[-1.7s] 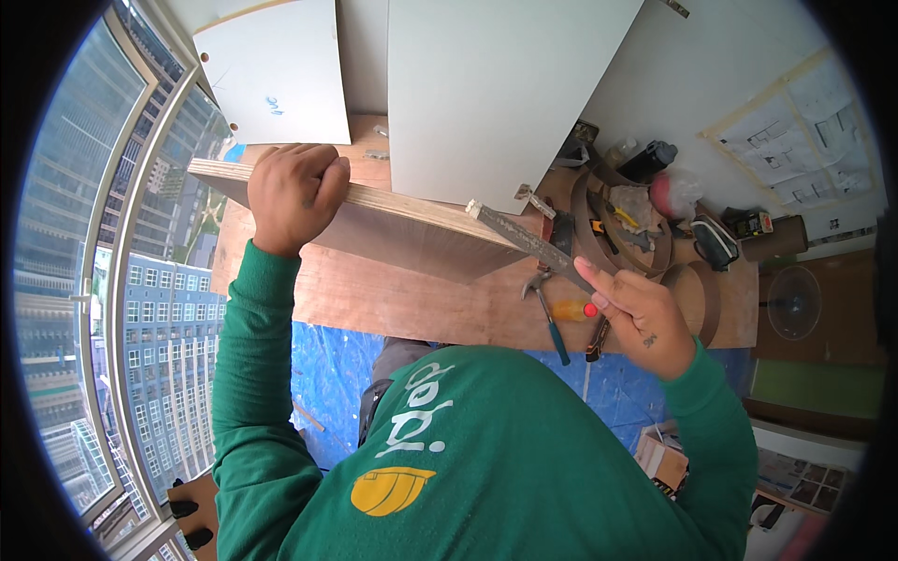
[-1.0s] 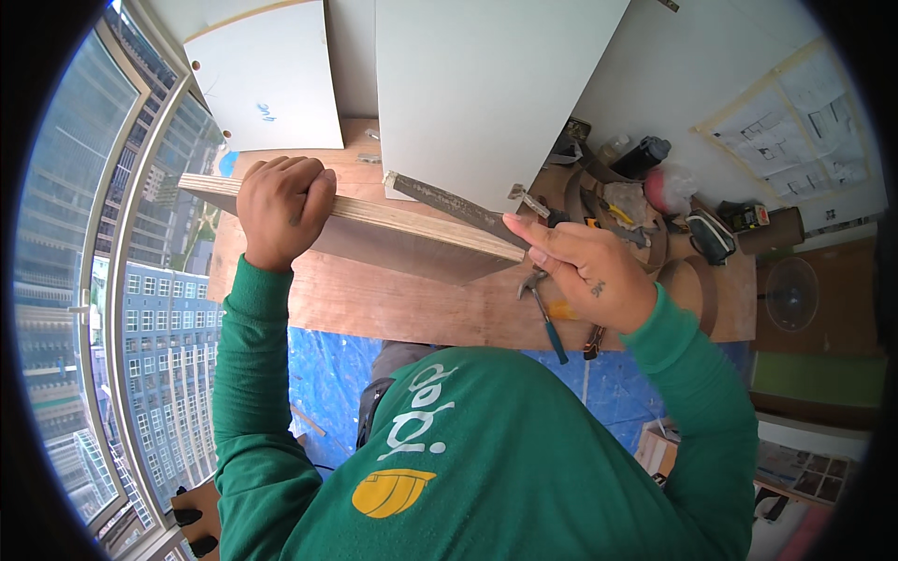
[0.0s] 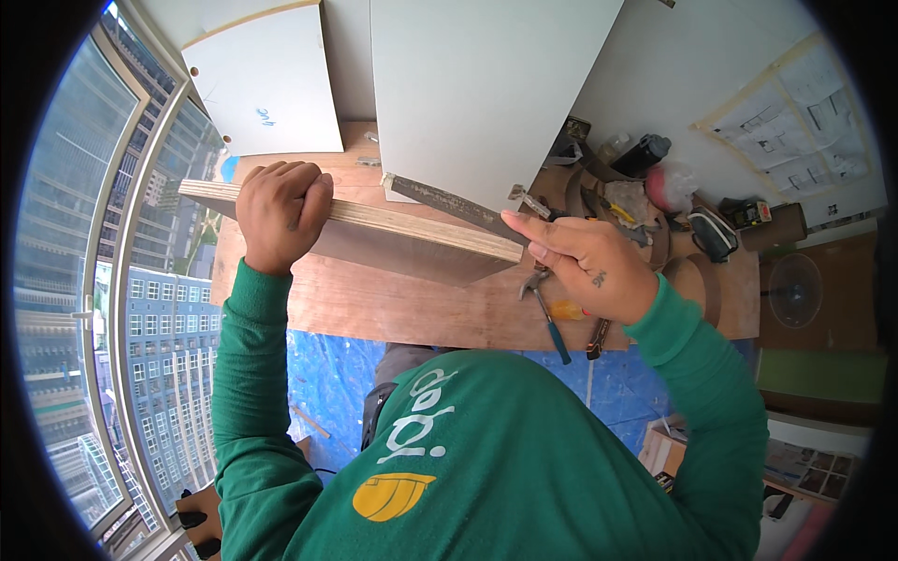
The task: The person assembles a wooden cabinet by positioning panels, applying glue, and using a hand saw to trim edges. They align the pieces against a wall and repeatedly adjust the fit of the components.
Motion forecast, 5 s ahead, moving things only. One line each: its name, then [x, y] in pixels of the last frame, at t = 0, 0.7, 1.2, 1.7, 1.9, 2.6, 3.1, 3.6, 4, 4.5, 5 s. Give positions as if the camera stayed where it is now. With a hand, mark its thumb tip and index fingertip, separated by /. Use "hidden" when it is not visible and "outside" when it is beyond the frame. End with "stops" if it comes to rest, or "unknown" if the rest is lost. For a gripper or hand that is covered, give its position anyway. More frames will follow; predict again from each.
laminated plywood panel: [373, 243] [372, 240] [370, 241] [367, 246] [367, 246] [365, 239] [373, 218] [372, 219] [368, 222] [360, 229] [361, 231]
flat metal file with black handle: [490, 220] [537, 266] [531, 257] [504, 254] [509, 262] [541, 229] [513, 236] [514, 240] [564, 235] [570, 237] [582, 250]
left hand: [322, 174]/[305, 197] [325, 173]/[305, 196] [325, 177]/[306, 199] [323, 182]/[304, 206] [320, 182]/[301, 207] [343, 173]/[325, 193] [513, 231]/[490, 208] [514, 211]/[486, 226] [509, 209]/[484, 226] [515, 244]/[483, 238] [438, 236]/[396, 199]
right hand: [542, 251]/[508, 211] [582, 300]/[556, 259] [575, 289]/[547, 248] [557, 284]/[524, 241] [558, 290]/[525, 249] [539, 277]/[535, 222] [496, 273]/[498, 226] [503, 270]/[515, 216] [553, 241]/[547, 232] [559, 248]/[552, 230] [586, 282]/[584, 232]

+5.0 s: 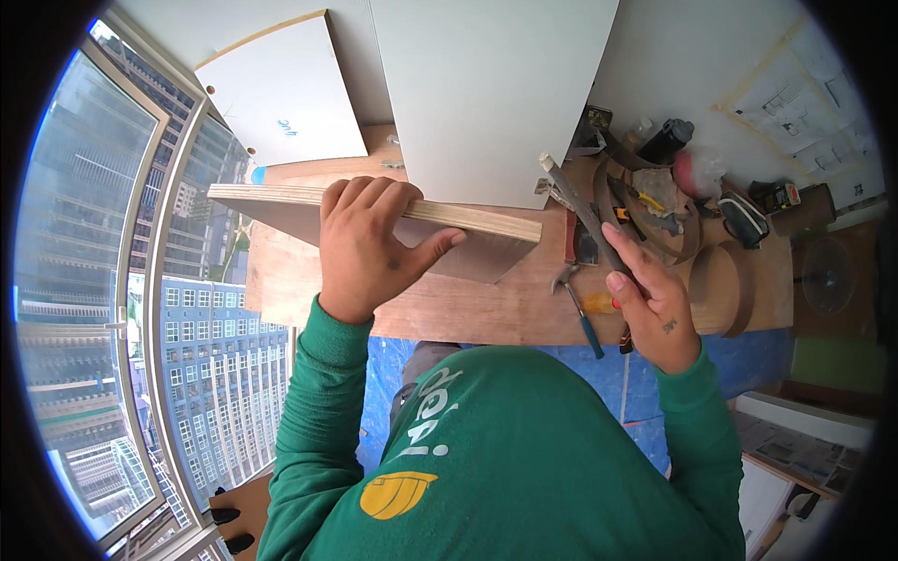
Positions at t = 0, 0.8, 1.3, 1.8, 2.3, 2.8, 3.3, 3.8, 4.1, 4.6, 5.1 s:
laminated plywood panel: [382, 236] [390, 231] [388, 225] [388, 222] [389, 222] [401, 220] [400, 215] stops
flat metal file with black handle: [603, 244] [549, 205] [538, 206] [535, 213] [566, 235] [607, 200] [592, 276] [593, 280] [588, 281] [590, 283] [581, 284]
left hand: [459, 237]/[414, 202] [465, 221]/[413, 191] [465, 220]/[416, 189] [465, 221]/[416, 190] [466, 222]/[417, 191] [459, 222]/[413, 194] [535, 187]/[482, 201] [536, 201]/[486, 198] [520, 211]/[487, 193] [515, 210]/[491, 213] [521, 208]/[496, 214]
right hand: [609, 277]/[604, 225] [594, 241]/[556, 196] [585, 236]/[552, 197] [584, 243]/[546, 208] [599, 253]/[563, 218] [615, 224]/[602, 180] [591, 298]/[592, 260] [590, 301]/[593, 261] [585, 304]/[586, 268] [588, 307]/[591, 271] [579, 310]/[585, 273]

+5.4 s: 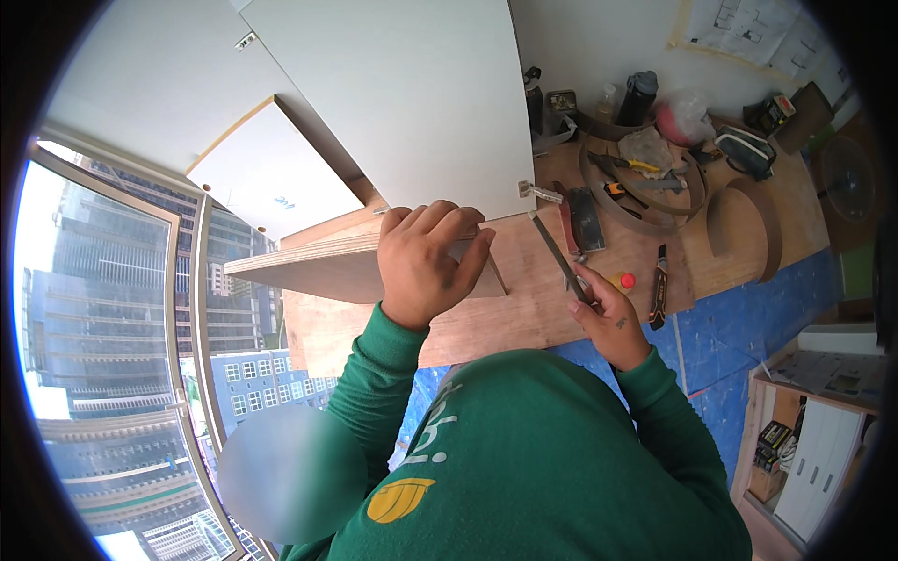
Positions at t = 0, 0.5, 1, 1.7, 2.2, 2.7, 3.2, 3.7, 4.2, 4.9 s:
laminated plywood panel: [363, 268] [359, 275] [358, 279] [354, 286] [358, 282] [362, 275] stops
flat metal file with black handle: [571, 278] [573, 278] [576, 256] [536, 224] [552, 211] [555, 244] [554, 232] [556, 227] [551, 227] [511, 215]
left hand: [486, 231]/[474, 224] [486, 241]/[459, 229] [469, 258]/[421, 238] [473, 264]/[371, 187] [485, 258]/[429, 235] [466, 251]/[423, 229] [426, 246]/[389, 223] [432, 242]/[393, 221] [440, 239]/[401, 213] [443, 237]/[404, 209]
right hand: [570, 307]/[572, 270] [573, 308]/[573, 274] [591, 285]/[579, 246] [567, 238]/[530, 218] [566, 228]/[558, 203] [554, 256]/[561, 247] [554, 242]/[562, 229] [555, 236]/[564, 224] [534, 244]/[541, 227] [477, 230]/[484, 213]

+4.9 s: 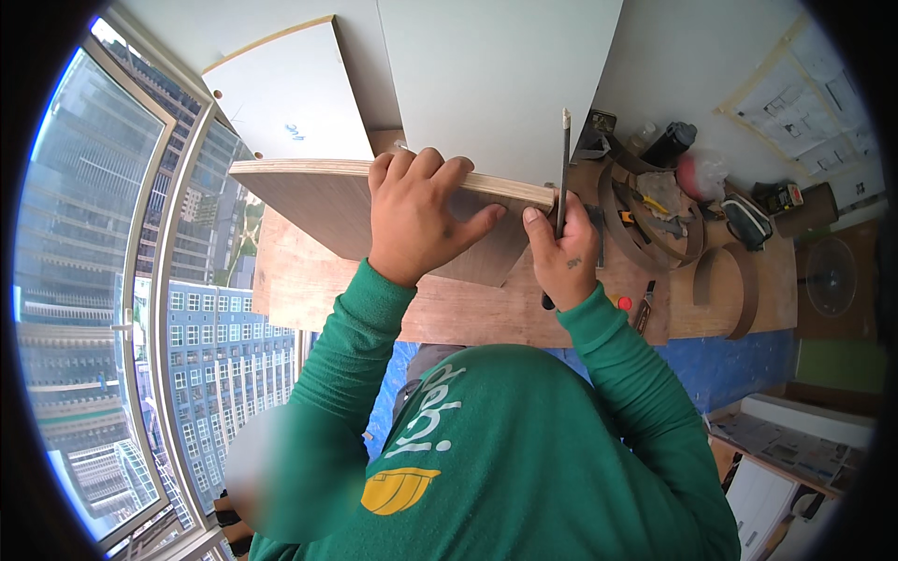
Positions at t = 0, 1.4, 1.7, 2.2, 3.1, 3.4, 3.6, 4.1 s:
flat metal file with black handle: [561, 210] [560, 219] [562, 213] [586, 220] [594, 226] [590, 246] [587, 246] [585, 225]
left hand: [492, 211]/[463, 169] [492, 214]/[462, 180] [492, 212]/[462, 177] [489, 218]/[462, 179] stops
right hand: [526, 214]/[535, 200] [526, 217]/[537, 203] [525, 215]/[535, 201] [568, 222]/[561, 216] [587, 230]/[573, 232] [588, 255]/[595, 245] [585, 258]/[598, 252] [576, 231]/[587, 230]

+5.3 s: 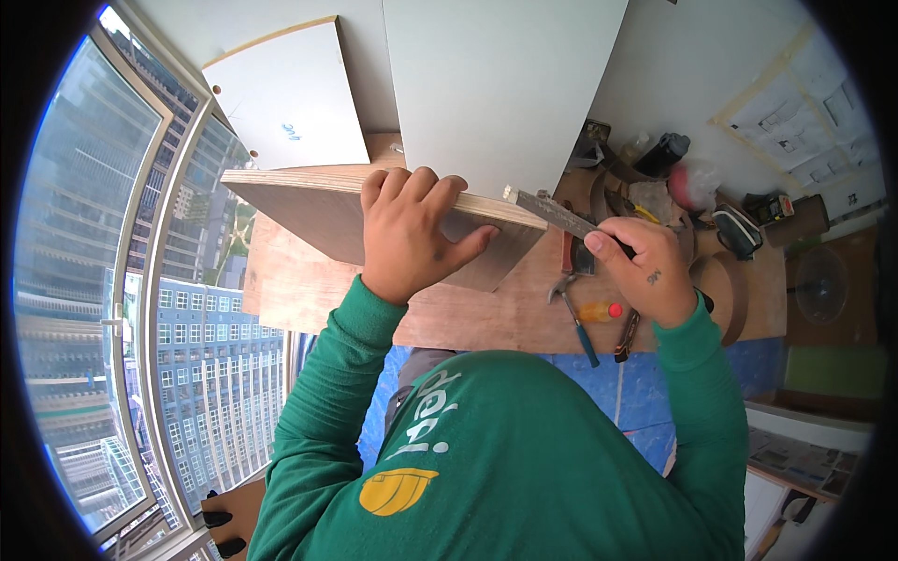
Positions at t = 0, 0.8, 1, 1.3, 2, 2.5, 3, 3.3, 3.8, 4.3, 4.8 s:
laminated plywood panel: [390, 229] [391, 230] [394, 233] [386, 234] [368, 248] [349, 279] [281, 247] [280, 279] [301, 271] stops
flat metal file with black handle: [582, 230] [575, 200] [594, 243] [578, 292] [576, 301] [578, 288] [581, 282] [570, 279] [579, 284] [581, 292] [572, 283]
left hand: [485, 230]/[456, 189] [481, 235]/[455, 170] [486, 248]/[452, 201] [537, 247]/[484, 234] [420, 255]/[390, 228] [360, 296]/[338, 273] [196, 246]/[188, 257] [212, 248]/[211, 254] [229, 220]/[230, 226] [223, 206]/[225, 209] [229, 209]/[227, 184]
right hand: [584, 236]/[597, 240] [576, 204]/[585, 225] [602, 245]/[592, 268] [585, 296]/[571, 311] [587, 288]/[573, 305] [584, 289]/[571, 303] [586, 287]/[574, 301] [575, 285]/[564, 298] [584, 290]/[572, 303] [585, 298]/[574, 310] [576, 289]/[567, 302]

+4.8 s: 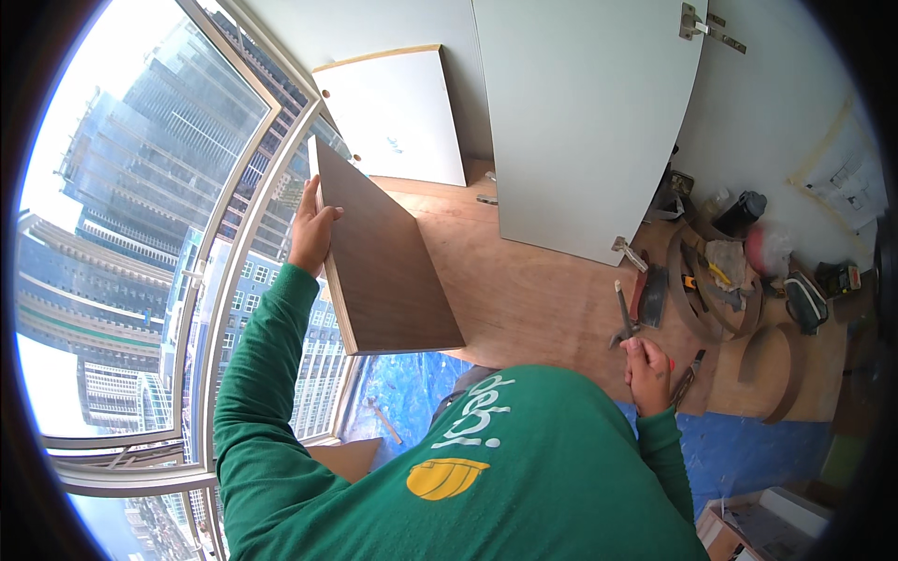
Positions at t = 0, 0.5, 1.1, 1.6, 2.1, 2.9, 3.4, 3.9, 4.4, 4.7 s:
laminated plywood panel: [384, 266] [381, 261] [384, 245] [405, 215] [421, 215] [413, 220] [412, 218] [407, 209] stops
flat metal file with black handle: [629, 331] [617, 324] [612, 337] [626, 338] [659, 339] [674, 350] [662, 368] [624, 396] [604, 401] [593, 399]
left hand: [329, 206]/[330, 184] [325, 264]/[361, 285] [385, 293]/[375, 260] [469, 225]/[419, 221] [491, 218]/[450, 221] [505, 282]/[488, 243] [508, 275]/[509, 239] [512, 281]/[502, 245] [528, 278]/[509, 261] [523, 284]/[506, 263]
right hand: [631, 337]/[622, 349] [617, 330]/[611, 341] [614, 340]/[609, 354] [626, 343]/[621, 355] [641, 342]/[643, 347] [659, 355]/[659, 357] [652, 367]/[644, 377] [609, 398]/[615, 394] [589, 402]/[593, 399] [575, 401]/[575, 399]

